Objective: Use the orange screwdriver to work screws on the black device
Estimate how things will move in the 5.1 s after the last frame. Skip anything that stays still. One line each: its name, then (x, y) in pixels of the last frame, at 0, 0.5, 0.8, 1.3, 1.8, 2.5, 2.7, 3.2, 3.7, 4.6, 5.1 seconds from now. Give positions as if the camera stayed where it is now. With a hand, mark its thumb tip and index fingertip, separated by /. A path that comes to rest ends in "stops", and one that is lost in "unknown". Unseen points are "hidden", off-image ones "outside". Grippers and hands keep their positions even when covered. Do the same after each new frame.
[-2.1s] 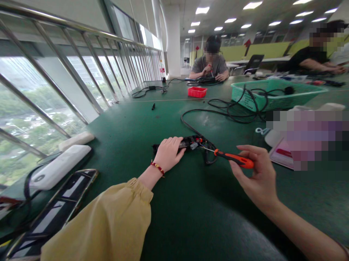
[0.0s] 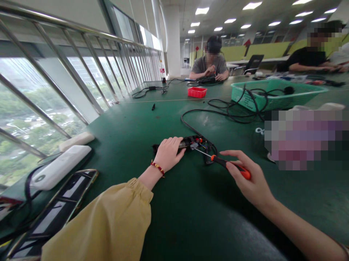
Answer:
right hand: (225, 165)/(221, 156) (233, 163)/(224, 158) (229, 167)/(235, 154) (225, 170)/(229, 163) (230, 169)/(235, 163) (229, 168)/(236, 163) (229, 168)/(236, 163) (229, 168)/(236, 163) (229, 167)/(235, 163) (229, 167)/(233, 158) (227, 168)/(235, 161)

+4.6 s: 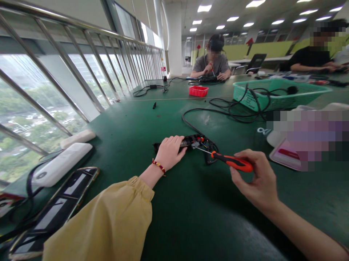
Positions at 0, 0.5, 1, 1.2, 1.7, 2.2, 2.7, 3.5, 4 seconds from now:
orange and black screwdriver: (225, 159) (224, 159) (222, 165) (223, 162) (224, 160) (224, 161) (225, 157) (224, 164) (226, 157)
right hand: (231, 167)/(236, 158) (230, 168)/(238, 160) (225, 172)/(235, 169) (228, 171)/(234, 166) (228, 167)/(235, 155) (228, 168)/(233, 155) (230, 167)/(237, 154) (225, 169)/(228, 160) (230, 165)/(239, 154)

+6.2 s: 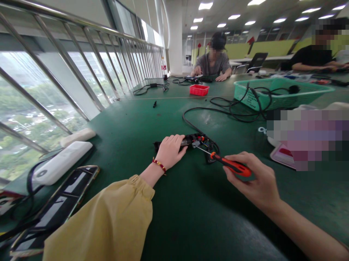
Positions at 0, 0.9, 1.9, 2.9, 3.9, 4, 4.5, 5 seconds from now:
right hand: (226, 168)/(227, 163) (226, 167)/(229, 158) (229, 170)/(233, 158) (228, 169)/(233, 157) (226, 169)/(227, 161) (228, 169)/(230, 158) (225, 170)/(227, 159) (227, 169)/(229, 157)

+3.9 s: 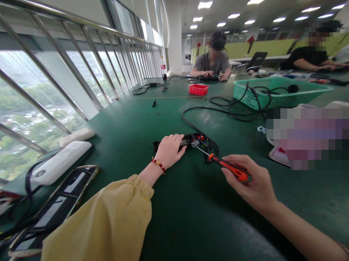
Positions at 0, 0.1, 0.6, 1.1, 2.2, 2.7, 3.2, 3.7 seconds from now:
orange and black screwdriver: (222, 163) (223, 159) (222, 164) (222, 161) (224, 156) (223, 163) (224, 158) (224, 159)
right hand: (225, 169)/(226, 160) (227, 168)/(230, 158) (225, 169)/(226, 159) (226, 168)/(229, 156) (228, 167)/(231, 154) (224, 169)/(225, 159) (227, 167)/(230, 157) (225, 168)/(226, 155)

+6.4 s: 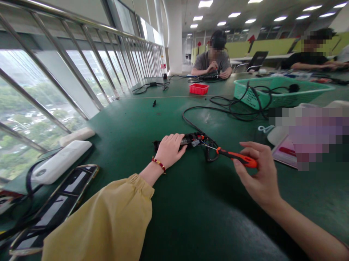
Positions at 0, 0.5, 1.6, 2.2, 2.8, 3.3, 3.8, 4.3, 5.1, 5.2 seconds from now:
right hand: (235, 160)/(240, 146) (235, 160)/(240, 147) (232, 160)/(237, 148) (232, 160)/(238, 148) (230, 161)/(234, 150) (234, 159)/(242, 144) (231, 159)/(233, 150) (235, 158)/(244, 145) (231, 158)/(233, 151) (232, 158)/(236, 148)

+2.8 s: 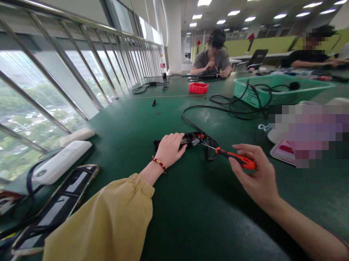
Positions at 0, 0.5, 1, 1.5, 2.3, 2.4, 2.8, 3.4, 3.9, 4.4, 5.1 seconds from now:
right hand: (231, 160)/(234, 149) (234, 158)/(242, 143) (232, 158)/(233, 149) (235, 157)/(244, 143) (231, 157)/(233, 150) (232, 157)/(236, 147) (232, 158)/(241, 145) (230, 159)/(229, 153) (232, 157)/(234, 147) (241, 157)/(240, 142) (236, 158)/(241, 144)

